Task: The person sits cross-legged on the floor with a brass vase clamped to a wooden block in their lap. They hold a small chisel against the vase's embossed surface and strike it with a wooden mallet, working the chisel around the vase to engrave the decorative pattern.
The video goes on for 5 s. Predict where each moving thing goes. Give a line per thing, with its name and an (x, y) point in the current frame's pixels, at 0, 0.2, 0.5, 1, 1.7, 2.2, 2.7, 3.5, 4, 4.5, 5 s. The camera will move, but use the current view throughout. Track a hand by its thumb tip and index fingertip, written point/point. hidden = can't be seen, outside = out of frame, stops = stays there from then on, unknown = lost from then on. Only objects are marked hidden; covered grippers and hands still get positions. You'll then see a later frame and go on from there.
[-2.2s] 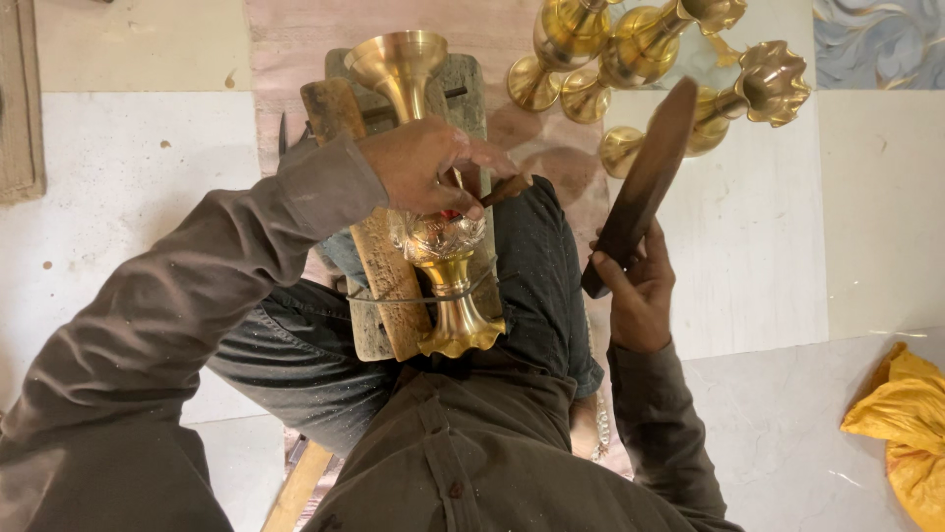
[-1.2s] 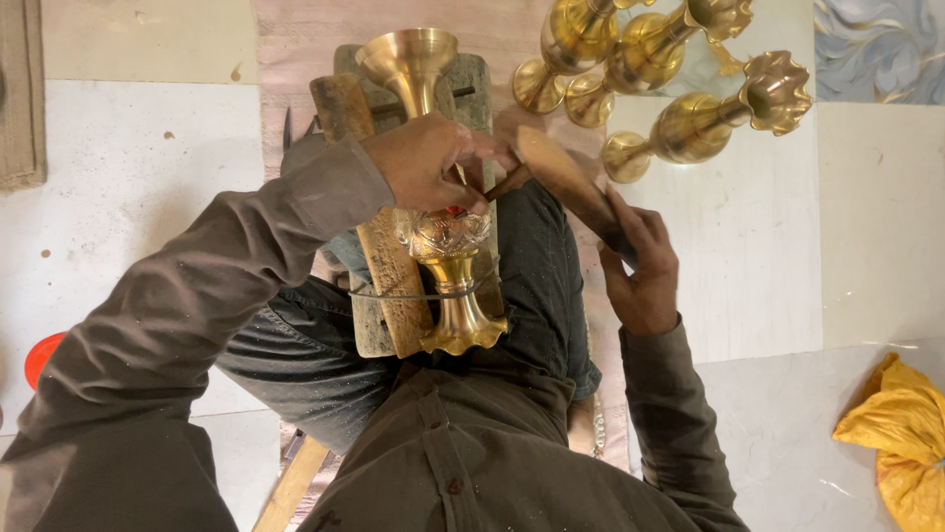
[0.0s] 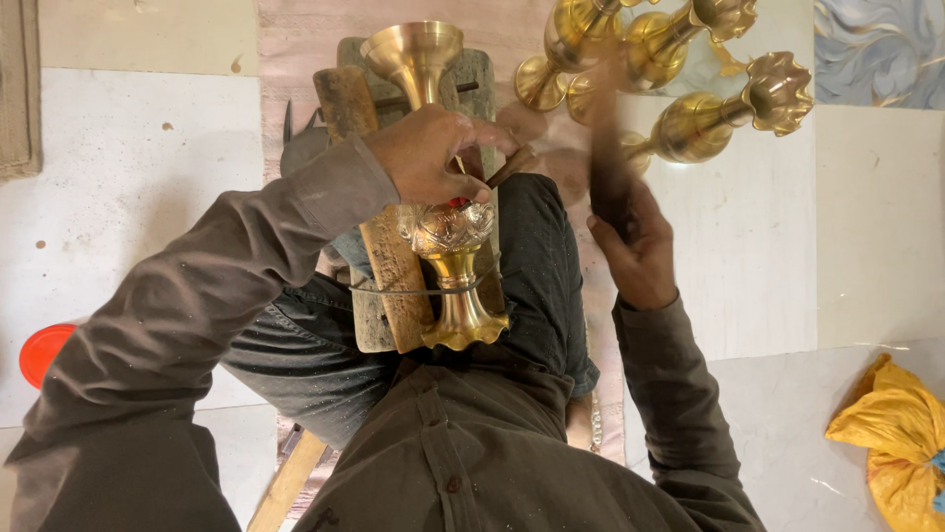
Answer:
flat wooden mallet: (608, 145) (624, 133) (640, 115) (612, 115) (612, 99) (618, 89) (586, 94) (544, 117) (554, 61) (538, 71) (555, 49)
small chisel: (505, 170) (503, 169) (502, 167) (501, 164) (499, 160) (494, 156) (490, 154) (483, 150) (479, 147) (473, 143) (470, 142)
left hand: (484, 201)/(507, 152) (491, 199)/(515, 141) (490, 196)/(511, 141) (487, 195)/(507, 137) (484, 193)/(501, 136) (483, 188)/(499, 123) (482, 187)/(494, 131) (476, 184)/(482, 129) (474, 177)/(475, 117) (469, 175)/(467, 119) (471, 168)/(466, 113)
right hand: (593, 222)/(613, 166) (600, 217)/(625, 154) (605, 209)/(632, 143) (597, 202)/(619, 143) (598, 195)/(616, 131) (602, 183)/(627, 113) (592, 177)/(607, 120) (603, 169)/(580, 104) (563, 139)/(577, 55) (569, 133)/(567, 64) (570, 122)/(580, 36)

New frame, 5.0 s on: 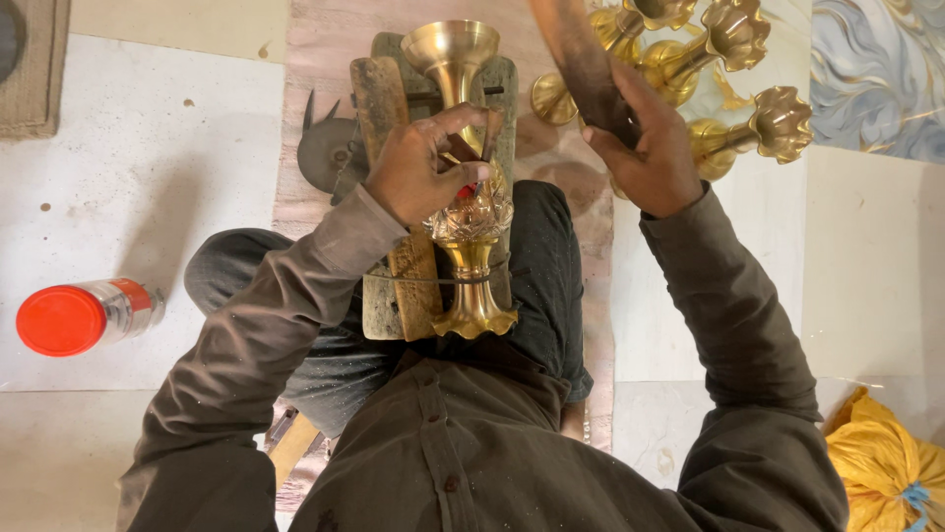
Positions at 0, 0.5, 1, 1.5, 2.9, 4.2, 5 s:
flat wooden mallet: (579, 62) (556, 101) (543, 74) (528, 98) (537, 93) (528, 67) (538, 74)
right hand: (587, 132)/(605, 52) (593, 139)/(566, 78) (584, 137)/(575, 64) (605, 136)/(569, 71) (607, 134)/(578, 69) (594, 111)/(571, 34) (600, 117)/(564, 46)

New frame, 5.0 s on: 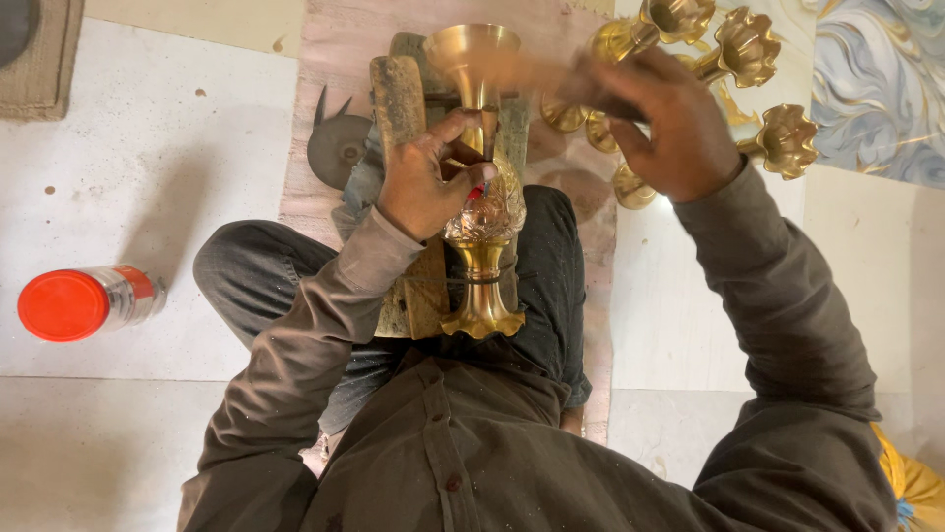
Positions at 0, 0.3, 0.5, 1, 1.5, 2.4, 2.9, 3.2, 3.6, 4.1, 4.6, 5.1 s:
flat wooden mallet: (554, 81) (549, 73) (547, 93) (543, 91) (543, 74) (530, 86) (528, 85) (527, 74) (526, 74) (519, 77) (511, 74) (492, 57)
small chisel: (489, 145) (485, 145) (486, 147) (483, 146) (480, 144) (475, 148) (473, 145) (470, 143) (467, 146) (464, 148) stops
left hand: (490, 169)/(488, 117) (489, 170)/(482, 121) (488, 175)/(484, 126) (488, 170)/(478, 120) (485, 172)/(471, 126) (483, 166)/(464, 126) (484, 165)/(466, 123) (480, 169)/(462, 130) (479, 170)/(461, 129) (478, 170)/(454, 130) (478, 171)/(452, 129) (477, 174)/(445, 135)
right hand: (612, 126)/(581, 55) (616, 116)/(591, 51) (630, 117)/(582, 63) (621, 121)/(579, 63) (624, 106)/(595, 45) (609, 90)/(554, 47) (611, 100)/(555, 55) (610, 83)/(563, 41) (616, 79)/(563, 41) (602, 83)/(544, 49) (607, 86)/(544, 39) (596, 82)/(535, 34)

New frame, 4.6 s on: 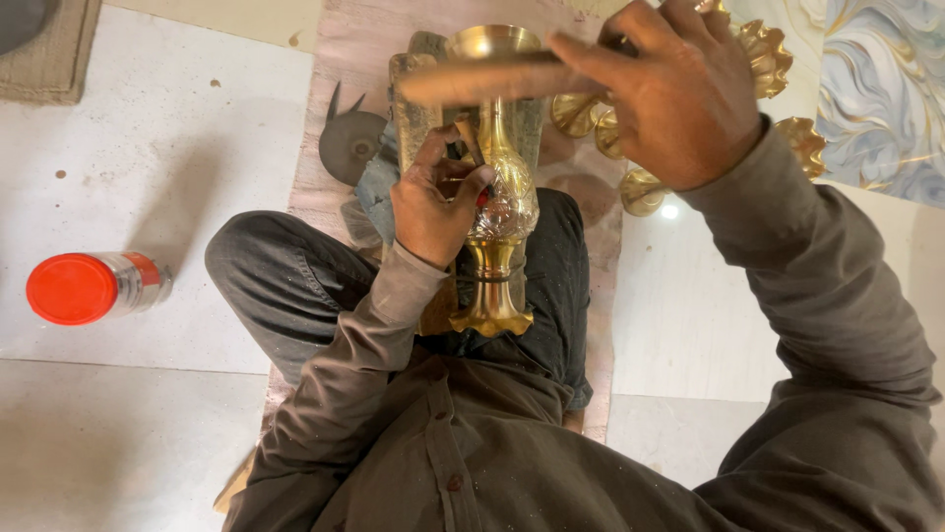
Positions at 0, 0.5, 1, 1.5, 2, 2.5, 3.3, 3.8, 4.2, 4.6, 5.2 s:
flat wooden mallet: (529, 75) (511, 59) (521, 86) (515, 72) (504, 75) (621, 122) (579, 224) stops
small chisel: (472, 148) (470, 149) (467, 151) (465, 153) (465, 153) (377, 189) hidden hidden (377, 240) (359, 241) (191, 250)
left hand: (489, 171)/(465, 129) (488, 174)/(457, 134) (484, 172)/(454, 132) (484, 171)/(452, 131) (481, 174)/(449, 138) (394, 200)/(392, 186) unknown
right hand: (623, 91)/(563, 43) (612, 87)/(556, 37) (602, 93)/(546, 48) (604, 71)/(551, 47) (593, 71)/(535, 49) (619, 190)/(641, 137) (556, 247)/(583, 222) stops

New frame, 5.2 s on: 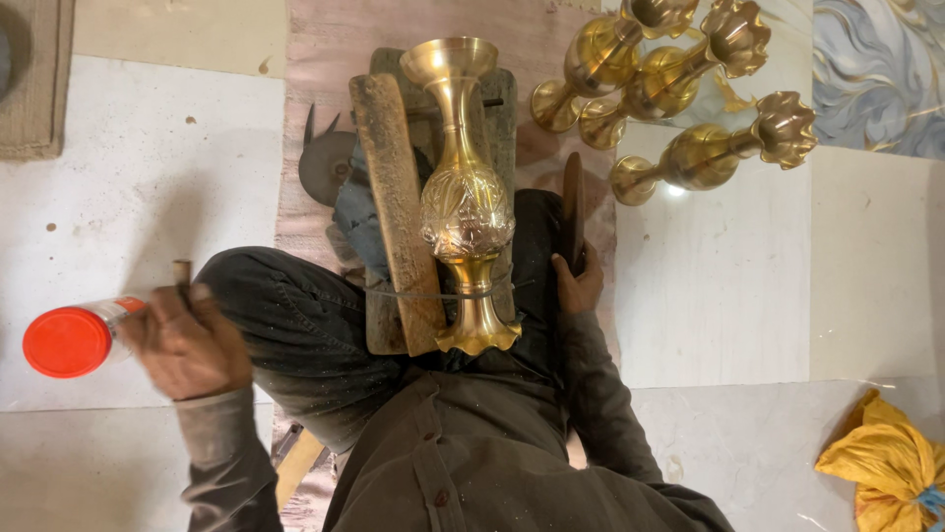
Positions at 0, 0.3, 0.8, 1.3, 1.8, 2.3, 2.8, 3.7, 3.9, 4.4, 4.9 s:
flat wooden mallet: (573, 213) (571, 215) (625, 242) (562, 268) (533, 291) (570, 286) (559, 299) (565, 298) (548, 286) (605, 318) (622, 317)
small chisel: (183, 290) (160, 286) (385, 179) (519, 215) (522, 247) (520, 256) (518, 263) (519, 257) stops
left hand: (199, 288)/(200, 288) (171, 283)/(170, 289) (389, 176)/(392, 168) (488, 230)/(533, 210) (489, 239)/(535, 248) (489, 242)/(535, 256) (488, 248)/(531, 262) (489, 243)/(529, 257) (491, 242)/(529, 257) (490, 239)/(534, 255) (489, 238)/(534, 249)
right hand: (551, 243)/(576, 220) (551, 248)/(573, 223) (595, 284)/(628, 246) (546, 318)/(573, 279) (535, 331)/(561, 285) (546, 328)/(585, 293) (549, 320)/(592, 297) (558, 331)/(597, 301) (548, 332)/(578, 287) (557, 327)/(597, 307) (566, 328)/(611, 305)

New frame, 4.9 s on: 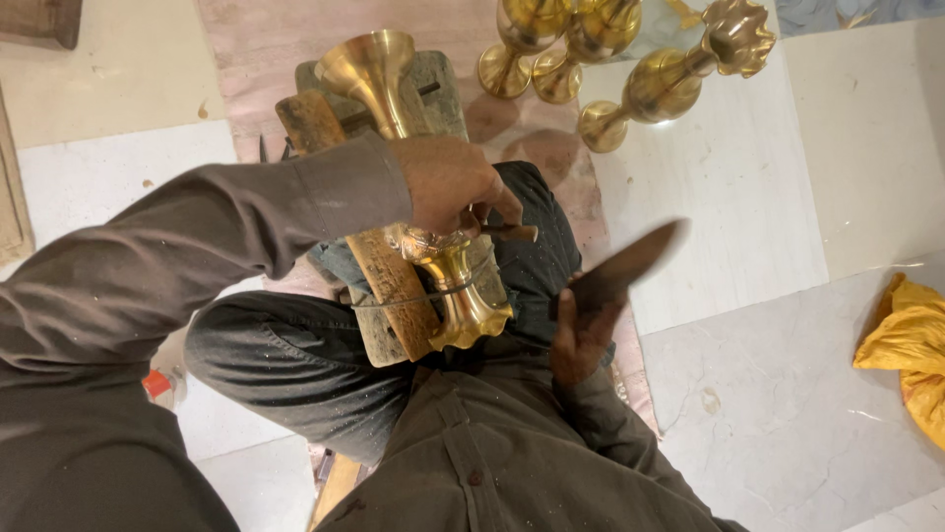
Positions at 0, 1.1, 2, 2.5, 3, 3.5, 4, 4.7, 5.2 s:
flat wooden mallet: (620, 270) (607, 269) (574, 236) (564, 238) (567, 236) (612, 250) (564, 232) (642, 234) (637, 233)
small chisel: (505, 232) (503, 225) (502, 221) (504, 216) (502, 214) (504, 214) (498, 211) stops
left hand: (466, 226)/(514, 226) (463, 226)/(509, 219) (464, 223)/(513, 211) (468, 220)/(514, 205) (463, 222)/(508, 203) (468, 218)/(515, 200) (457, 217)/(508, 195) (467, 219)/(514, 200) (463, 216)/(513, 192)
right hand: (567, 294)/(606, 261) (564, 290)/(595, 254) (577, 290)/(604, 250) (573, 287)/(602, 243) (578, 285)/(606, 243) (579, 282)/(609, 244) (579, 279)/(604, 239) (583, 279)/(618, 244) (581, 274)/(618, 231)

